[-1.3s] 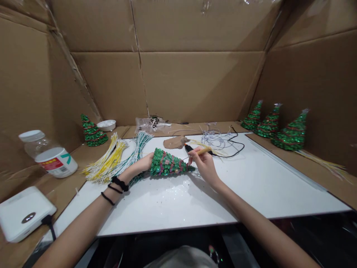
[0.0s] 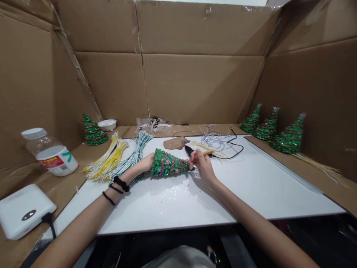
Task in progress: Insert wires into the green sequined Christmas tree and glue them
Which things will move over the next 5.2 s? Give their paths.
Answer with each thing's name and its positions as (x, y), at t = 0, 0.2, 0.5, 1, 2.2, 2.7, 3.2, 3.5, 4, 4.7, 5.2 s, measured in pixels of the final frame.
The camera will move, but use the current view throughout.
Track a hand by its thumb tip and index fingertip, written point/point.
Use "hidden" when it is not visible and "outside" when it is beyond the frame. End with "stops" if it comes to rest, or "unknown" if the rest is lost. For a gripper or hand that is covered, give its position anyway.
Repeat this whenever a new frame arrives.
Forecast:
wooden-handled awl: (203, 154) (203, 153) (203, 153) (200, 151) (195, 147) (196, 148) (194, 150) stops
left hand: (168, 163)/(170, 161) (168, 163)/(169, 160) (168, 163)/(170, 160) (168, 161)/(170, 160) (153, 151)/(151, 161) (164, 151)/(161, 161) (154, 153)/(158, 163) (149, 155)/(161, 163) (158, 157)/(165, 159) (161, 160)/(170, 157) (163, 162)/(173, 160)
right hand: (197, 149)/(192, 160) (197, 149)/(191, 160) (197, 149)/(191, 160) (192, 147)/(188, 160) (187, 144)/(187, 157) stops

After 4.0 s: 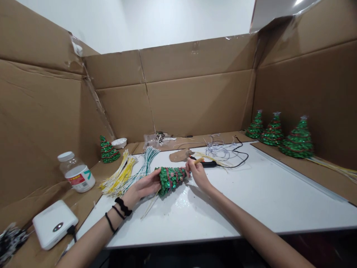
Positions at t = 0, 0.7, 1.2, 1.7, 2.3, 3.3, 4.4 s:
wooden-handled awl: (196, 162) (196, 162) (196, 162) (196, 163) (196, 163) (196, 163) (205, 176)
left hand: (164, 170)/(171, 171) (167, 172)/(176, 169) (169, 174)/(178, 172) (170, 174)/(180, 171) (168, 176)/(178, 174) (170, 177)/(180, 172) (165, 188)/(175, 180)
right hand: (189, 158)/(190, 173) (189, 157)/(190, 173) (189, 158)/(190, 174) (189, 158)/(190, 173) (188, 158)/(190, 173) (188, 159)/(190, 173) (194, 168)/(194, 183)

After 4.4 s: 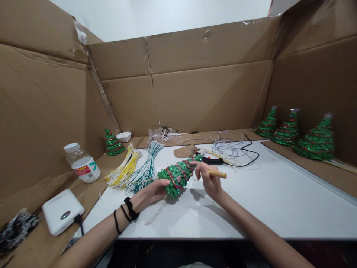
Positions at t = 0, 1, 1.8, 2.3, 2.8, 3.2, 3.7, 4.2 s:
green sequined Christmas tree: (177, 176) (177, 173) (176, 172) (176, 169) (181, 173) (185, 170) (195, 158) (191, 163)
wooden-handled awl: (214, 173) (211, 183) (209, 184) (217, 180) (200, 166) (205, 162) (218, 155) (213, 157)
left hand: (170, 183)/(180, 176) (169, 181)/(176, 177) (172, 184)/(175, 175) (173, 181)/(176, 174) (176, 182)/(181, 177) (177, 174)/(180, 174) (174, 166)/(173, 148) (175, 171)/(177, 151)
right hand: (202, 165)/(201, 180) (199, 171)/(194, 183) (196, 172)/(197, 186) (206, 165)/(205, 180) (194, 160)/(195, 164) (201, 157)/(201, 160) (213, 150)/(212, 153) (209, 151)/(208, 155)

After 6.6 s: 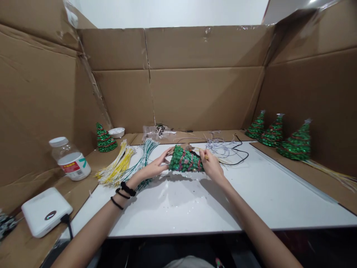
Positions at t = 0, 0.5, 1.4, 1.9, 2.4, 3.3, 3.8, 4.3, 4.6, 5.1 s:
green sequined Christmas tree: (185, 160) (184, 164) (179, 169) (178, 168) (181, 169) (177, 168) (177, 167) (177, 168) (176, 169) (185, 167)
wooden-handled awl: (206, 156) (203, 158) (197, 162) (196, 162) (202, 164) (173, 189) stops
thin yellow and white wire: hidden hidden hidden hidden hidden hidden hidden hidden (193, 148) (195, 125)
left hand: (169, 166)/(175, 148) (156, 157)/(147, 160) (150, 155)/(142, 163) (150, 156)/(149, 159) (173, 167)/(163, 173) (169, 153)/(162, 164) (168, 153)/(163, 164) (169, 153)/(160, 165) (167, 153)/(160, 166) (155, 145)/(160, 148)
right hand: (201, 151)/(203, 159) (198, 153)/(200, 161) (192, 159)/(192, 164) (193, 158)/(193, 163) (196, 156)/(194, 155) (210, 221)/(193, 213) unknown

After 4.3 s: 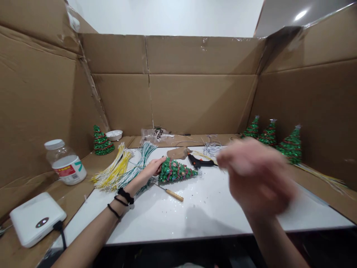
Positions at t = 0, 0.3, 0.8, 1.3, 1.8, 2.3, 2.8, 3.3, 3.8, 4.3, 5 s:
thin yellow and white wire: hidden (191, 151) (193, 129) (181, 149) (181, 157) (180, 156) (178, 159) (179, 157) (189, 145) (186, 148) (183, 149)
left hand: (168, 156)/(159, 168) (166, 157)/(159, 170) (154, 149)/(159, 151) (184, 150)/(184, 158) (184, 156)/(182, 163) (183, 156)/(181, 160) (182, 160)/(180, 165) (183, 157)/(181, 164) (169, 151)/(167, 158) (166, 156)/(163, 163) (164, 156)/(158, 161)
right hand: (213, 152)/(199, 151) (195, 148)/(196, 150) (203, 119)/(202, 121) (183, 148)/(181, 150) (183, 154)/(182, 159) (182, 152)/(182, 155) (180, 157)/(183, 161) (183, 155)/(180, 157) (211, 135)/(208, 142) (208, 137)/(208, 144) (206, 139)/(212, 148)

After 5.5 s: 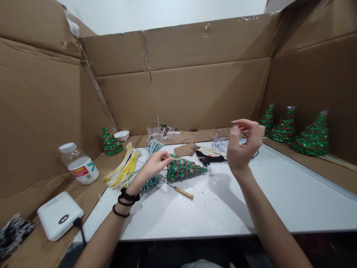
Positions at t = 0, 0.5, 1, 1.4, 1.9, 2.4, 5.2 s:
green sequined Christmas tree: (184, 169) (184, 169) (184, 169) (184, 169) (178, 170) (177, 169) (172, 174)
thin yellow and white wire: (178, 159) (172, 154) (174, 156) (172, 161) (169, 163) (168, 162) hidden
left hand: (175, 158)/(171, 163) (173, 154)/(170, 160) (174, 158)/(170, 163) (169, 162)/(166, 168) (173, 165)/(169, 166) (174, 164)/(170, 166) (169, 166)/(166, 167)
right hand: (236, 128)/(228, 126) (174, 154)/(175, 158) (176, 157)/(177, 160) (180, 160)/(180, 163) (178, 159)/(180, 163) (177, 158)/(176, 160) (175, 169)/(160, 170)

